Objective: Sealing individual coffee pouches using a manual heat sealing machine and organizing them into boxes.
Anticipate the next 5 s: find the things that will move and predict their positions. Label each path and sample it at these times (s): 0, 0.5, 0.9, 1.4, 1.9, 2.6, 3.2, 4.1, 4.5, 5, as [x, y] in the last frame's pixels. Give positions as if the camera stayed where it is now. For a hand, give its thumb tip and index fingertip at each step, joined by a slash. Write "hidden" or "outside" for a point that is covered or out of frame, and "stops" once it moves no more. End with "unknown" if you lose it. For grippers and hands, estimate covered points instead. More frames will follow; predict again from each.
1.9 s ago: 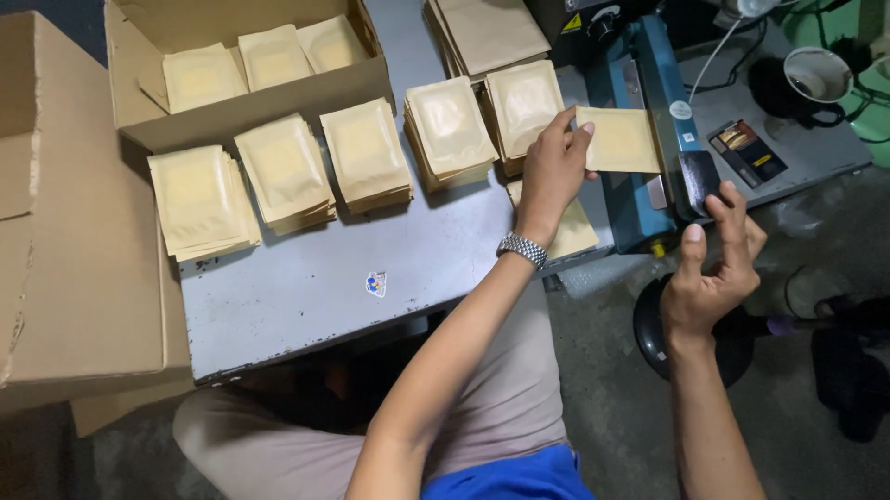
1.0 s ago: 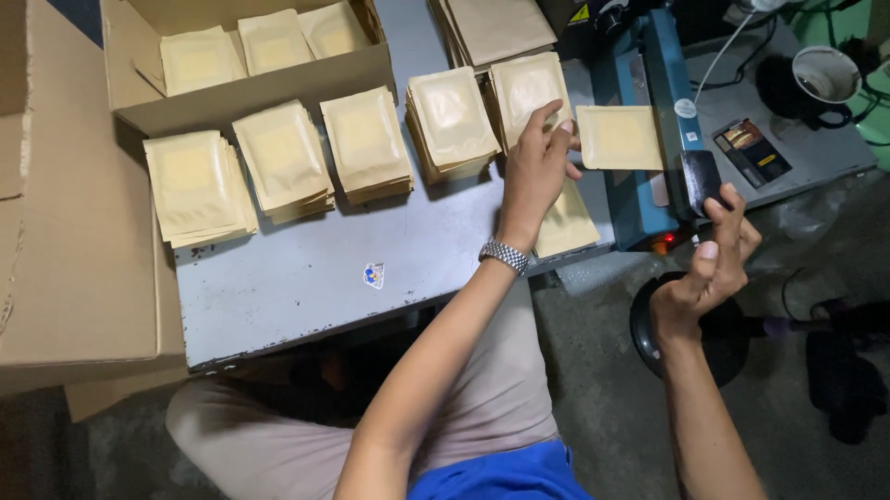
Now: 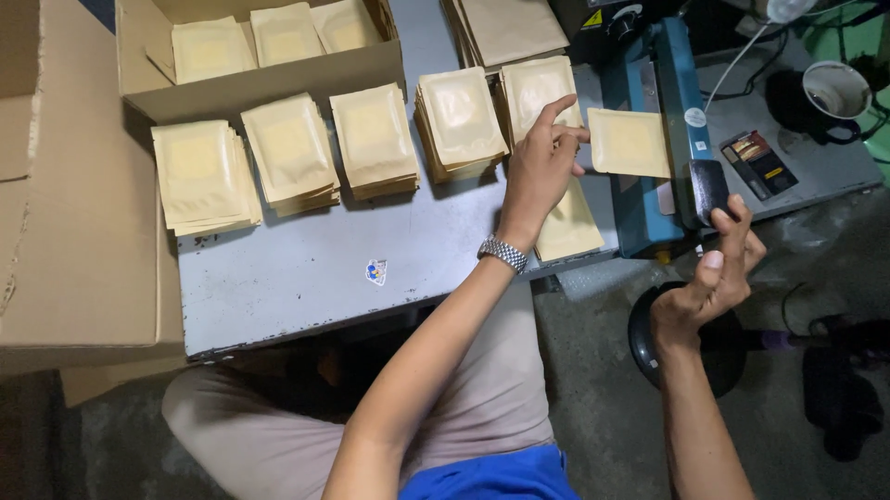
teal heat sealer lever with black handle: [694, 124] [695, 123] [696, 123] [698, 124] [699, 122] [699, 120] [703, 119] [724, 98] [702, 115] [703, 114]
left hand: [568, 131]/[574, 97] [570, 129]/[579, 96] [575, 129]/[579, 97] [575, 135]/[583, 98] [579, 141]/[590, 101] [587, 142]/[597, 100] [592, 154]/[617, 130] [612, 133]/[606, 140] [614, 119]/[597, 117] [603, 114]/[594, 110]
right hand: [713, 261]/[717, 211] [715, 258]/[718, 212] [714, 258]/[719, 212] [716, 259]/[721, 212] [718, 256]/[721, 211] [716, 255]/[721, 209] [722, 250]/[726, 206] [767, 176]/[773, 167] [716, 215]/[724, 208] [722, 215]/[723, 208]

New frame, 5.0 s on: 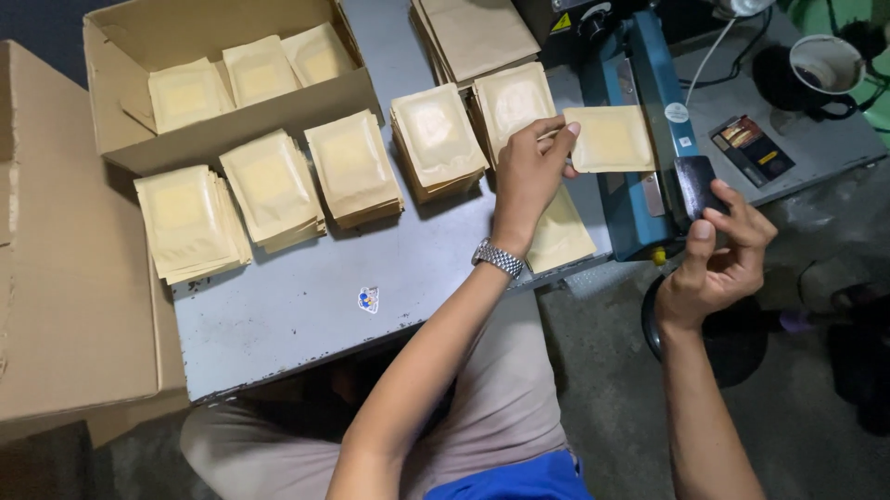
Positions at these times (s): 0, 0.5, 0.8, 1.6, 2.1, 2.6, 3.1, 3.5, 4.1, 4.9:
right hand: [705, 223]/[707, 214] [702, 227]/[709, 219] [703, 228]/[708, 217] [730, 243]/[705, 223] [747, 255]/[708, 220] [745, 252]/[705, 219] [743, 255]/[705, 217] [744, 252]/[706, 218] [741, 256]/[708, 223] [733, 258]/[704, 223]

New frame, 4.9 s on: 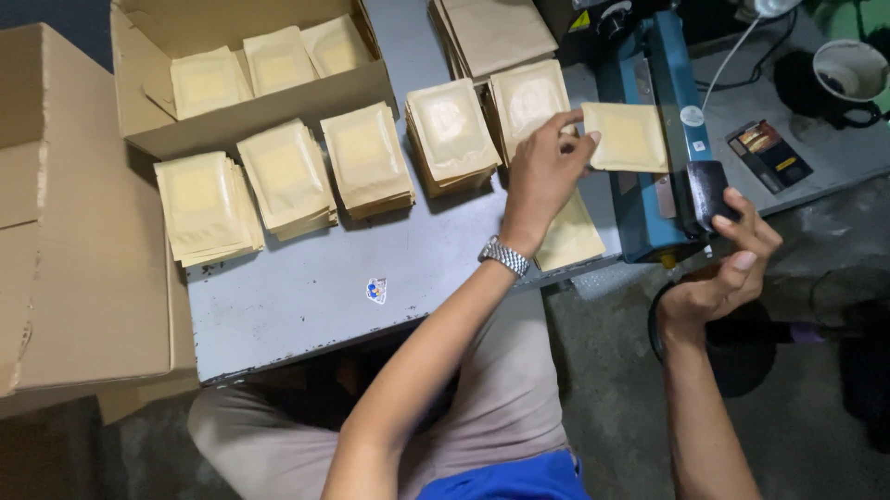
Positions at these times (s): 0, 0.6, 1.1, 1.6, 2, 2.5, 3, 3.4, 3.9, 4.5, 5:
tan paper coffee pouch: [624, 137] [617, 142] [579, 152] [419, 141] [294, 126] [263, 96] [284, 110] [277, 112] [268, 118] [263, 114] [269, 124]
teal heat sealer lever with black handle: [691, 121] [672, 139] [646, 141] [480, 111] [480, 111] [480, 111] [480, 111] hidden hidden hidden hidden
left hand: [598, 134]/[586, 113] [606, 143]/[567, 106] [565, 165]/[512, 120] [400, 178]/[397, 170] [254, 136]/[255, 134] [208, 50]/[222, 70] [222, 80]/[236, 95] [222, 85]/[238, 90] [216, 90]/[234, 99] [205, 82]/[229, 98] [214, 81]/[235, 100]
right hand: [744, 259]/[717, 224] [735, 265]/[707, 224] [733, 254]/[723, 213] [519, 169]/[549, 127] [300, 95]/[313, 86] [266, 49]/[281, 68] [291, 66]/[299, 75] [284, 61]/[294, 72] [269, 73]/[281, 78] [267, 64]/[278, 68] [289, 56]/[266, 65]

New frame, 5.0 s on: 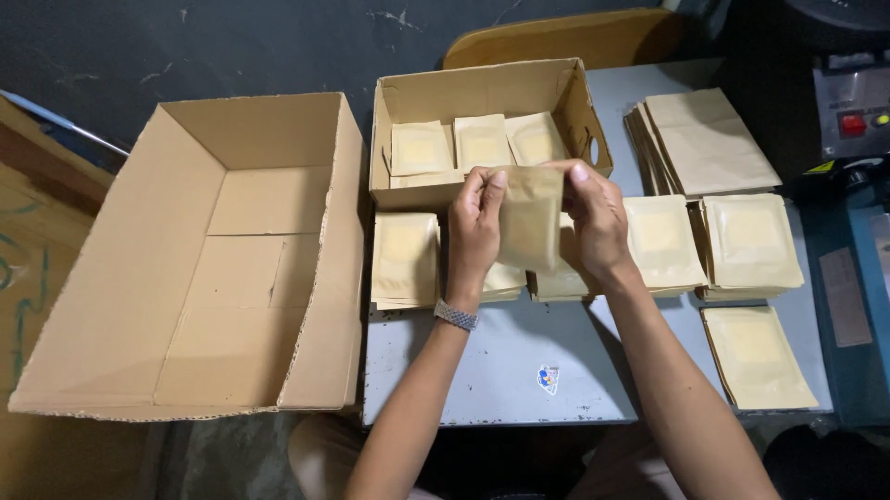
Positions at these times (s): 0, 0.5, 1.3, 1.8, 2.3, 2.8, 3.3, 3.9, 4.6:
tan paper coffee pouch: [530, 218] [535, 233] [541, 225] [558, 192] [545, 138] [524, 127] [532, 138] [537, 184] [519, 203]
left hand: [498, 176]/[504, 192] [497, 172]/[525, 192] [518, 185]/[516, 196] [538, 202]/[528, 207] [525, 195]/[520, 186] [499, 176]/[506, 186] [524, 190]/[519, 208] [513, 187]/[511, 208] [479, 174]/[477, 150]
right hand: [576, 169]/[541, 169] [538, 196]/[542, 194] [528, 190]/[540, 199] [579, 153]/[569, 186] [565, 162]/[552, 182] [551, 175]/[554, 174] [563, 169]/[559, 173] [555, 163]/[540, 173] [547, 178]/[526, 194]

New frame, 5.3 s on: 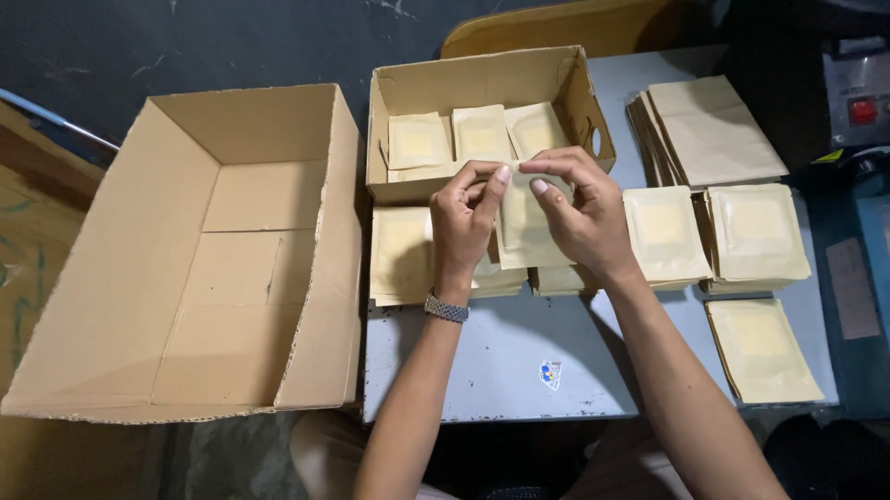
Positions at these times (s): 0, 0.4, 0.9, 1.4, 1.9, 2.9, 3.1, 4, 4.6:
tan paper coffee pouch: [534, 215] [546, 191] [535, 149] [519, 139] [531, 140] [556, 158] [556, 158] [539, 137] [545, 135]
left hand: [505, 171]/[512, 176] [530, 182]/[523, 186] [528, 186]/[511, 177] [514, 178]/[499, 168] [528, 195]/[509, 178] [532, 209]/[520, 185] [533, 206]/[523, 179] [523, 195]/[502, 165] [525, 195]/[504, 162]
right hand: [538, 181]/[527, 164] [550, 163]/[554, 145] [540, 175]/[554, 146] [534, 180]/[544, 152] [534, 177]/[545, 152] [542, 173]/[556, 146] [544, 168]/[561, 142] [534, 177]/[549, 148] [539, 173]/[556, 143]

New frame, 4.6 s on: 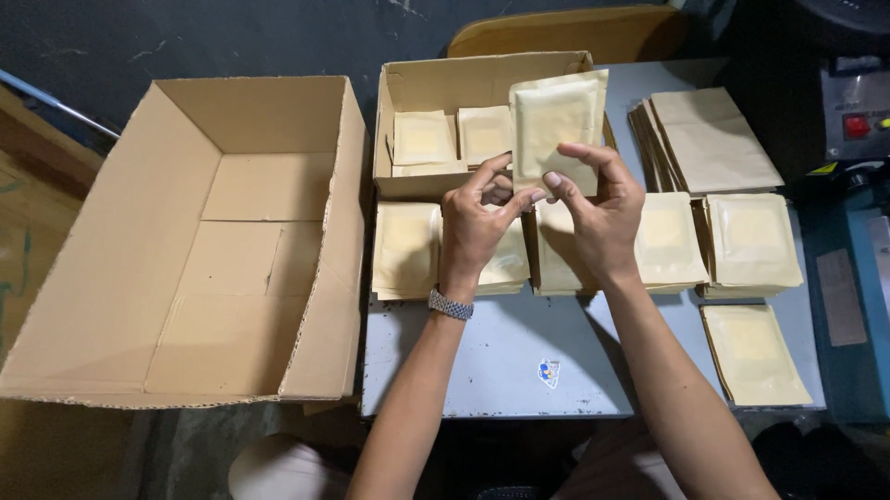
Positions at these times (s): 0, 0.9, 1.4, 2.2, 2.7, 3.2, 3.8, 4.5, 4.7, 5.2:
tan paper coffee pouch: [558, 135] [559, 140] [557, 145] [655, 207] [672, 353] [669, 361] [675, 365] [664, 361] stops
left hand: [536, 193]/[516, 160] [535, 197]/[515, 162] [532, 197]/[517, 163] [527, 198]/[516, 161] [525, 199]/[517, 168] [527, 196]/[521, 167] [528, 198]/[523, 168] [507, 184]/[496, 166] [493, 179]/[488, 164] [438, 177]/[439, 162]
right hand: [550, 172]/[568, 143] [544, 177]/[560, 148] [543, 179]/[559, 153] [620, 245]/[654, 218] [669, 391]/[671, 357] [661, 392]/[676, 353] [667, 400]/[688, 360] [632, 402]/[651, 367] [637, 401]/[652, 367] [647, 377]/[659, 336]

